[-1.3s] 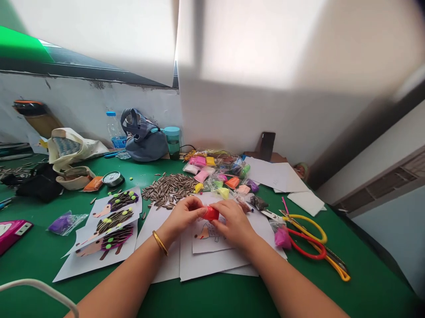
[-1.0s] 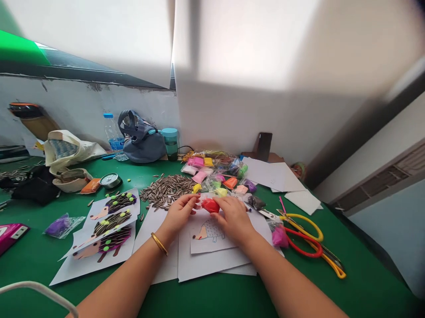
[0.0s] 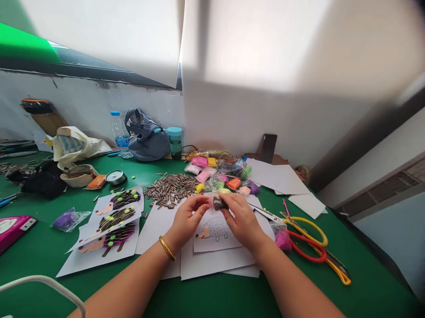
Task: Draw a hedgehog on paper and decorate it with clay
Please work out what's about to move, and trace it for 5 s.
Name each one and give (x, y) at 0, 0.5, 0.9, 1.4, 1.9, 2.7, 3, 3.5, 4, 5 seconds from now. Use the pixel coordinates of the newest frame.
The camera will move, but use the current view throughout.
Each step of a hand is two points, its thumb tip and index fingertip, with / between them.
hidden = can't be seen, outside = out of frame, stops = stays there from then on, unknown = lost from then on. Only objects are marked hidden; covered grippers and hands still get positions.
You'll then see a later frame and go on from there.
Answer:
black clay packet: (218, 203) (218, 210) (220, 211) (219, 213) (219, 215) (219, 214) (219, 215) (219, 214) (220, 211) (221, 208)
left hand: (208, 205)/(209, 201) (213, 207)/(211, 213) (208, 208)/(207, 212) (214, 213)/(214, 208) (211, 211)/(210, 213) (208, 210)/(212, 210) (209, 210)/(207, 212) (206, 207)/(204, 215) (205, 205)/(209, 204) (206, 202)/(205, 196)
right hand: (225, 209)/(218, 194) (217, 215)/(214, 202) (217, 214)/(216, 206) (216, 215)/(216, 209) (215, 218)/(214, 212) (215, 218)/(214, 211) (215, 219)/(213, 210) (215, 218)/(213, 209) (217, 215)/(214, 207) (222, 211)/(218, 200)

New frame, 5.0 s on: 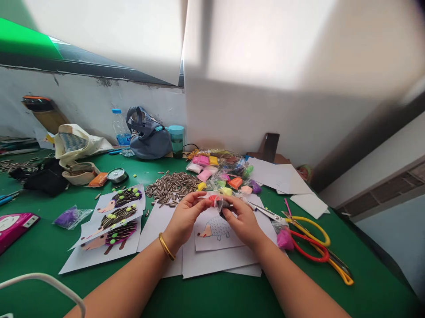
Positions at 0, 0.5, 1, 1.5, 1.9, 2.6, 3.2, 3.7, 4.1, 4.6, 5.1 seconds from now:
black clay packet: (224, 207) (228, 204) (236, 200) stops
tiny black clay ball: hidden (205, 203) (204, 200) (205, 200) (204, 203) (206, 202) (207, 205) (207, 228) (207, 229) (208, 227) hidden
left hand: (208, 200)/(207, 194) (205, 201)/(206, 198) (203, 199)/(204, 198) (206, 200)/(206, 200) (207, 202)/(202, 205) (208, 201)/(208, 203) (208, 210)/(209, 207) (205, 231)/(208, 230) (206, 233)/(209, 232) (206, 227)/(208, 228) (207, 226)/(206, 224)
right hand: (224, 210)/(220, 198) (229, 205)/(225, 194) (240, 203)/(234, 192) (239, 203)/(236, 197) (232, 206)/(226, 202) (232, 216)/(222, 212) stops

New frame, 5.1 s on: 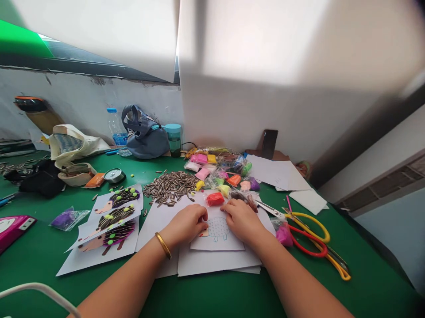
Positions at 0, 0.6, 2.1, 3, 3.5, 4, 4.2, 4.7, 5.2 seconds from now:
left hand: (205, 225)/(205, 223) (205, 224)/(204, 222) (204, 223)/(205, 224) (202, 220)/(201, 214) (201, 216)/(201, 213) (201, 205)/(196, 216) (204, 206)/(198, 216) (208, 215)/(213, 206) (206, 214)/(212, 204)
right hand: (230, 214)/(221, 210) (230, 214)/(221, 210) (223, 226)/(210, 227) (233, 214)/(233, 213) (249, 193)/(245, 193) (262, 189)/(261, 190) (248, 199)/(256, 200) (254, 202)/(250, 195) (231, 199)/(228, 190)

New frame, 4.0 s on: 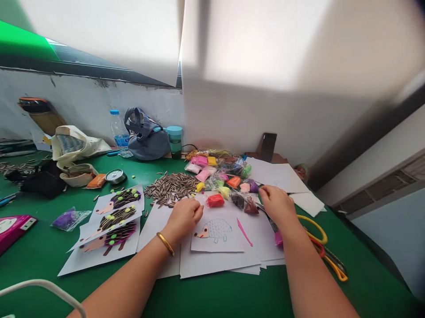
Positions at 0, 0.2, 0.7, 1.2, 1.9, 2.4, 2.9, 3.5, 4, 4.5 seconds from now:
left hand: (202, 206)/(196, 217) (205, 208)/(199, 217) (208, 216)/(213, 207) (206, 215)/(212, 205) (208, 218)/(212, 212) stops
right hand: (261, 192)/(261, 192) (248, 201)/(256, 202) (254, 204)/(250, 197) (231, 201)/(228, 192) (251, 194)/(245, 191) (239, 195)/(235, 193) (235, 188)/(232, 185) (226, 180)/(226, 177) (227, 181)/(225, 180) (229, 172)/(227, 174)

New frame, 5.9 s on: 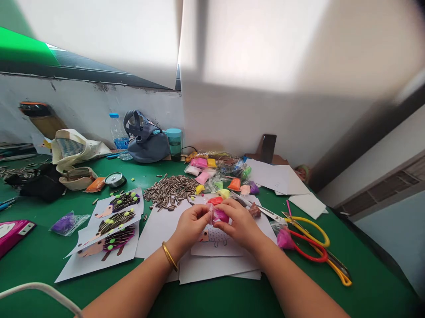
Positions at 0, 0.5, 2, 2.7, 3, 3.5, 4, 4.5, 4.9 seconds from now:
right hand: (215, 222)/(213, 211) (218, 217)/(218, 216) (221, 215)/(216, 215) (219, 219)/(211, 214) (219, 222)/(210, 205) (217, 220)/(215, 217) (213, 224)/(212, 214) (215, 219)/(212, 219) (218, 217)/(214, 215)

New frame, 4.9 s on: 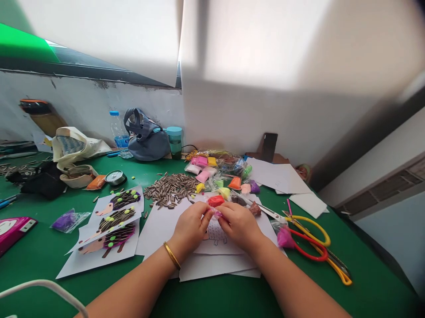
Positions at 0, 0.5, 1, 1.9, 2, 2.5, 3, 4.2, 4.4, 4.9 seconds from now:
magenta clay packet: (216, 213) (215, 212) (222, 211) (230, 206) (228, 207) (221, 200) stops
small magenta clay piece: hidden hidden hidden (202, 202) (201, 201) (205, 202) (204, 206) (211, 212) stops
left hand: (212, 211)/(210, 216) (211, 212)/(211, 211) (210, 209)/(209, 213) (205, 200)/(205, 197) (205, 199)/(205, 194) (209, 203)/(210, 203) (206, 202)/(208, 209) (214, 209)/(215, 213) stops
right hand: (218, 216)/(214, 214) (219, 215)/(213, 213) (223, 213)/(219, 214) (230, 208)/(228, 202) (231, 209)/(228, 206) (227, 203)/(225, 201) (232, 209)/(221, 196) (224, 216)/(213, 204) stops

